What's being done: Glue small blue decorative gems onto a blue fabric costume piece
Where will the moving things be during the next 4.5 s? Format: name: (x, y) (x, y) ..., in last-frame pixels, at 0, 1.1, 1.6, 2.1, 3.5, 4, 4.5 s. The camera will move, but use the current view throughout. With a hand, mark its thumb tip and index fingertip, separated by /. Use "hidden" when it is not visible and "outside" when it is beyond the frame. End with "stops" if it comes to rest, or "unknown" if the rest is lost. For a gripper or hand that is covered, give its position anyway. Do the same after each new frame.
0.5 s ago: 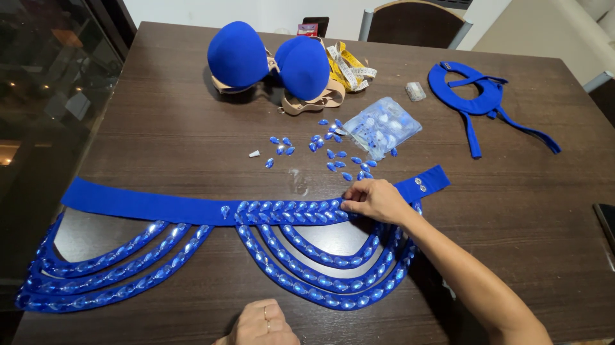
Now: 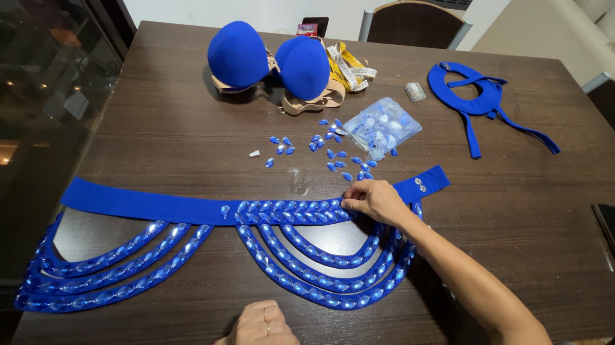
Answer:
white and red glue tube: hidden (449, 277) (449, 277) (449, 277) (449, 277) (449, 277) (444, 256)
blue teardrop gem with silver back: (357, 160) (357, 160) (354, 159) hidden (331, 307) (329, 300) (313, 266)
left hand: (284, 338)/outside (283, 338)/outside (284, 331)/outside (273, 342)/(295, 334) (336, 313)/(335, 300) (331, 309)/(331, 295) (312, 273)/(315, 262)
right hand: (342, 205)/(347, 203) (333, 205)/(337, 203) (356, 165)/(355, 162) (356, 162)/(354, 156) (342, 322)/(333, 308) (372, 291)/(380, 264) (442, 249)/(443, 239)

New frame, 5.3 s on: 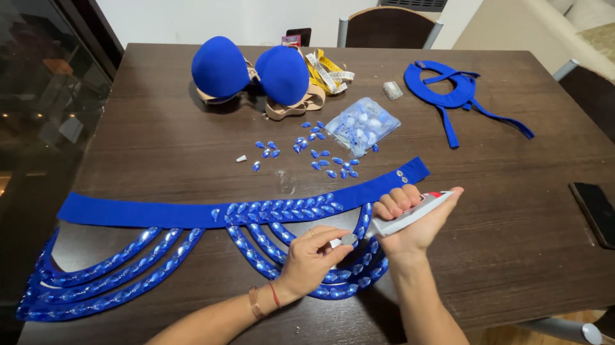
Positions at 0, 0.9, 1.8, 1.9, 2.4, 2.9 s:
white and red glue tube: (411, 214) (399, 219) (402, 218) (405, 220) (436, 221) (443, 226)
right hand: (463, 188)/(417, 209) (440, 190)/(398, 221) (443, 190)/(400, 221) (447, 192)/(404, 221) (443, 204)/(440, 201) (350, 248)/(363, 239)

